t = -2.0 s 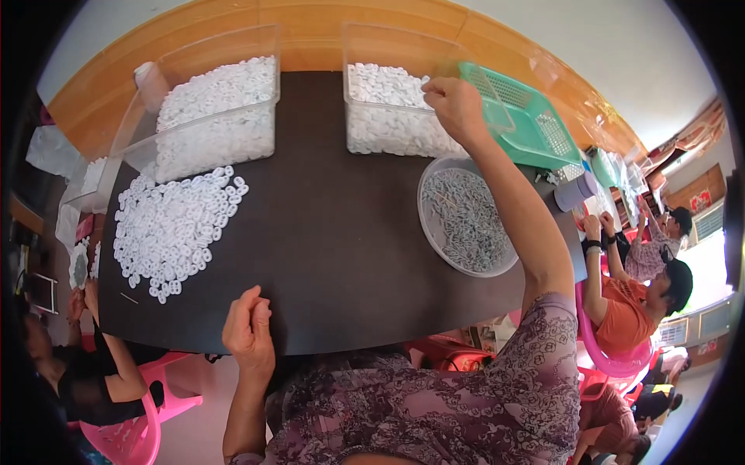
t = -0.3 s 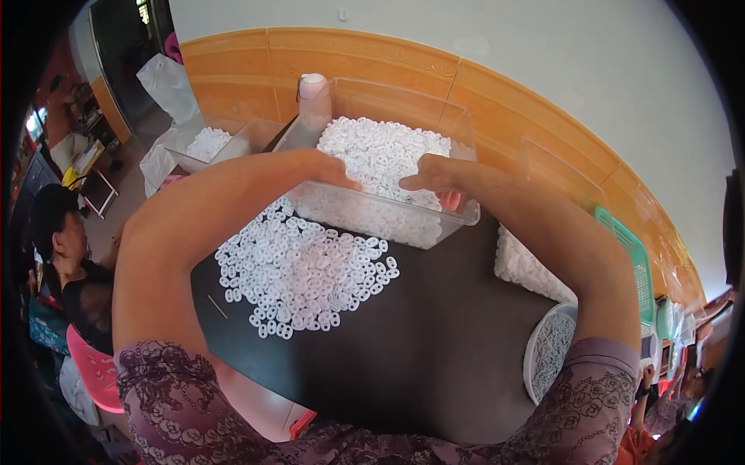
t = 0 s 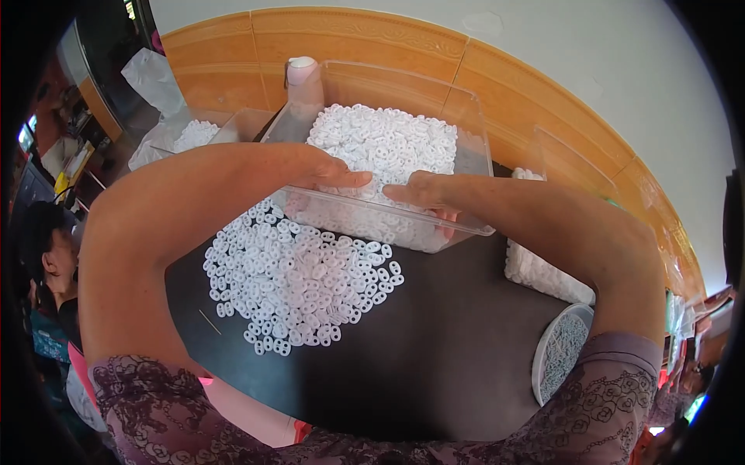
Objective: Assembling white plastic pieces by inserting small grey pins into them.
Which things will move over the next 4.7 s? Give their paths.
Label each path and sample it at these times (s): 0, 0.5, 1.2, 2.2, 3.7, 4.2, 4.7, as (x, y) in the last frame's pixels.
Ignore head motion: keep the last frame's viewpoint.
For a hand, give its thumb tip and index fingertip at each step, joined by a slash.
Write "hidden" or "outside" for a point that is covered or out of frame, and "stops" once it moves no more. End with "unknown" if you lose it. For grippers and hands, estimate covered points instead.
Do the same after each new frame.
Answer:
handful of white plastic pieces: (378, 195) (374, 196) (393, 168) (435, 147) (475, 307) (467, 321) (468, 333)
left hand: (382, 176)/(339, 183) (385, 156)/(382, 189) (391, 117)/(391, 134) (447, 101)/(442, 120) (483, 257)/(466, 261) (478, 275)/(467, 267) (482, 287)/(471, 273)
right hand: (383, 194)/(409, 202) (380, 219)/(381, 177) (389, 122)/(392, 134) (436, 131)/(434, 103) (491, 256)/(482, 263) (485, 271)/(480, 268) (483, 278)/(480, 272)

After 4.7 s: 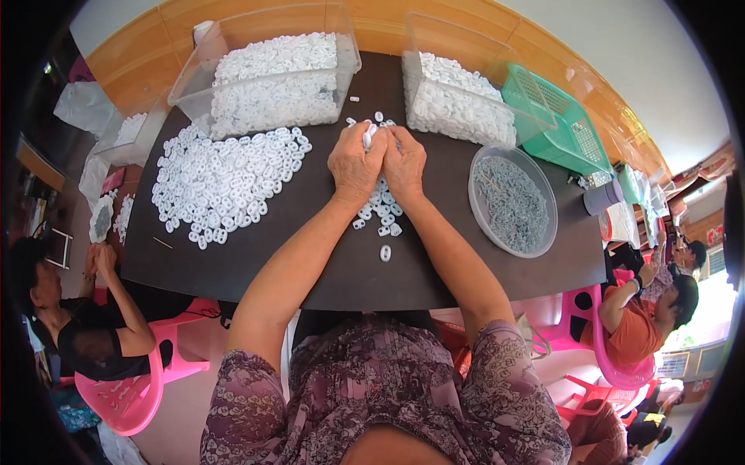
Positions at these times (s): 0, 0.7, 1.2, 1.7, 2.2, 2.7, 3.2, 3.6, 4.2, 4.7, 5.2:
handful of white plastic pieces: (377, 169) (373, 179) (365, 178) stops
left hand: (383, 134)/(372, 128) (359, 143)/(361, 134) (358, 187)/(370, 177) (438, 304)/(448, 287) (456, 298)/(468, 272) (458, 283)/(458, 249) (335, 176)/(333, 157) (344, 151)/(327, 138) (378, 184)/(356, 153) (352, 221)/(329, 186) (295, 185)/(314, 166)
right hand: (387, 132)/(385, 132) (382, 129)/(379, 139) (384, 131)/(377, 128) (375, 126)/(364, 123) (371, 132)/(358, 129) (380, 145)/(373, 138) (426, 162)/(416, 158) (428, 173)/(417, 169) (413, 165)/(404, 162) (395, 154)/(385, 152) unknown

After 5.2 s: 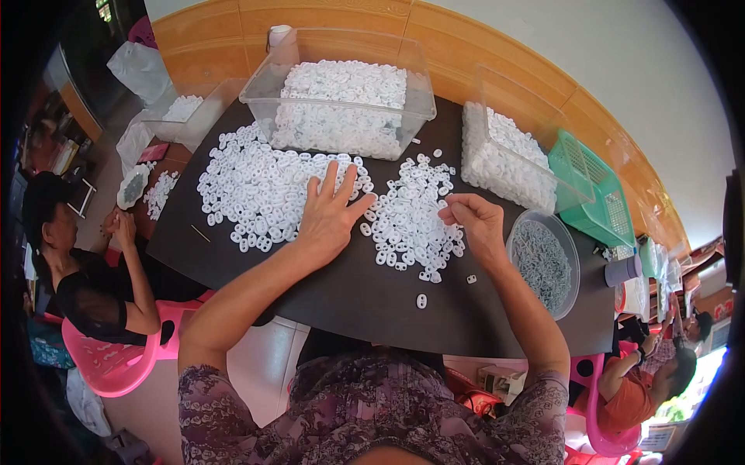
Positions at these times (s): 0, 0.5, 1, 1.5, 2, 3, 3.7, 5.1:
left hand: (345, 211)/(367, 198) (351, 203)/(371, 194) (349, 213)/(375, 209) (360, 221)/(378, 206) (355, 215)/(371, 196) (358, 208)/(376, 194) (358, 220)/(373, 208) (346, 244)/(362, 228)

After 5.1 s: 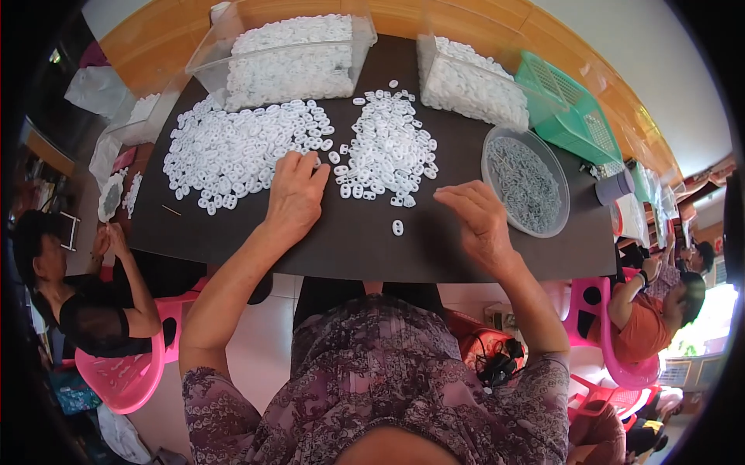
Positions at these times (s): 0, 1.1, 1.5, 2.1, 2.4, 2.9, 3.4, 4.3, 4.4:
white oval plastic piece: hidden hidden hidden (386, 212) (389, 214) (378, 225) stops
left hand: (312, 185)/(325, 166) (379, 229)/(386, 210) (393, 210)/(395, 205) (383, 208)/(385, 212) (385, 216)/(390, 210) (379, 227)/(382, 222) stops
right hand: (459, 211)/(443, 197) (426, 212)/(428, 209) (435, 210)/(437, 207) (402, 218)/(398, 213) (399, 218)/(399, 215) (521, 199)/(521, 193) (510, 193)/(509, 184) (524, 197)/(527, 194) (528, 198)/(530, 195)

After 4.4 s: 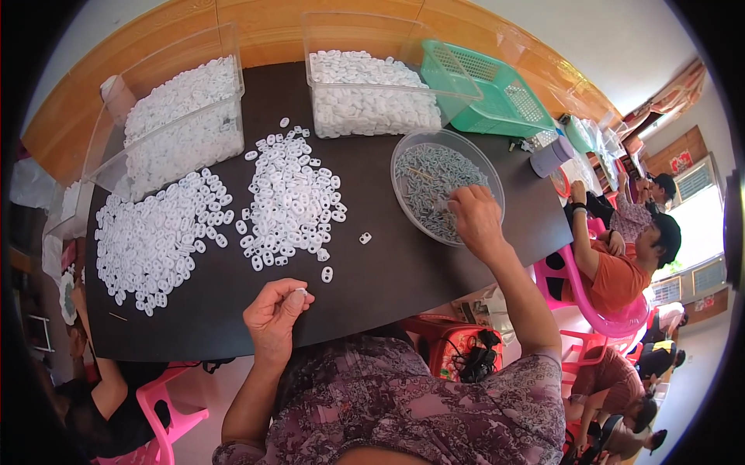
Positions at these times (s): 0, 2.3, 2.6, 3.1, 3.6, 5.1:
right hand: (454, 203)/(457, 199) (455, 189)/(458, 161) (463, 168)/(458, 152) (444, 163)/(437, 146) (450, 180)/(444, 172) (447, 220)/(448, 196)

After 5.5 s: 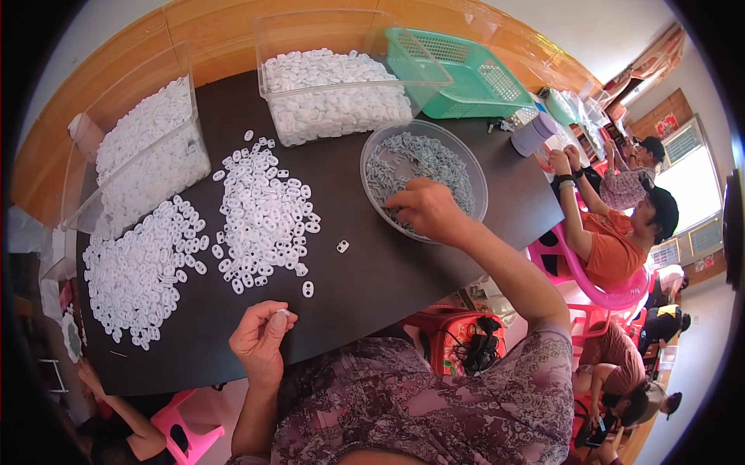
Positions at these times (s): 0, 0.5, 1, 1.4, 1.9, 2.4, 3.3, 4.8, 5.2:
white oval plastic piece: (283, 313) (283, 311) (283, 309) (290, 306) (298, 302) (290, 306) (286, 309) (283, 305) (278, 309)
small grey pin: hidden hidden hidden hidden (323, 282) (299, 305) (297, 306) (288, 303) (285, 308)
right hand: (403, 215)/(394, 202) (399, 205)/(394, 200) (396, 207)/(398, 207) (408, 193)/(409, 192) (333, 279)/(327, 273) (306, 310)/(300, 297) (306, 310)/(301, 298) (295, 303)/(294, 302) (361, 262)/(358, 255)

